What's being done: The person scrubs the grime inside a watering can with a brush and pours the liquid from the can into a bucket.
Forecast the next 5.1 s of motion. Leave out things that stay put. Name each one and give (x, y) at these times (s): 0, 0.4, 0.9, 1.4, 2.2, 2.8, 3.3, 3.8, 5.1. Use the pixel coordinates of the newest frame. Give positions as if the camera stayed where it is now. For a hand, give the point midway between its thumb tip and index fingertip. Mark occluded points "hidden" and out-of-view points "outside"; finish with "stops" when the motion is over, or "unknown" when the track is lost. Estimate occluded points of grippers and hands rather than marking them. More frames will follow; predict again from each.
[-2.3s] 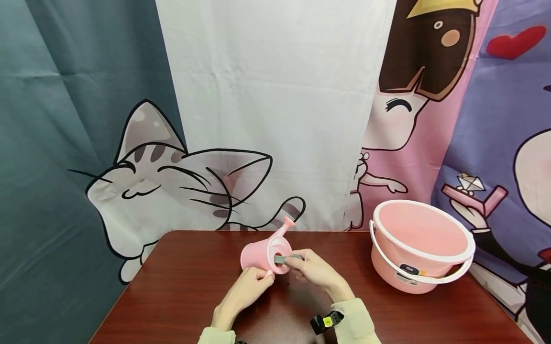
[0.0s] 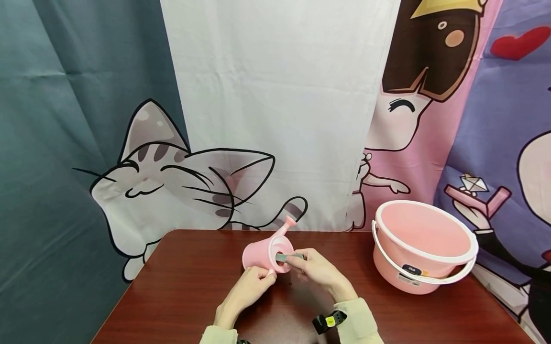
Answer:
right hand: (287, 267) (296, 267) (287, 257) (278, 258) (281, 261) (288, 265) (284, 262) (280, 263) (285, 263)

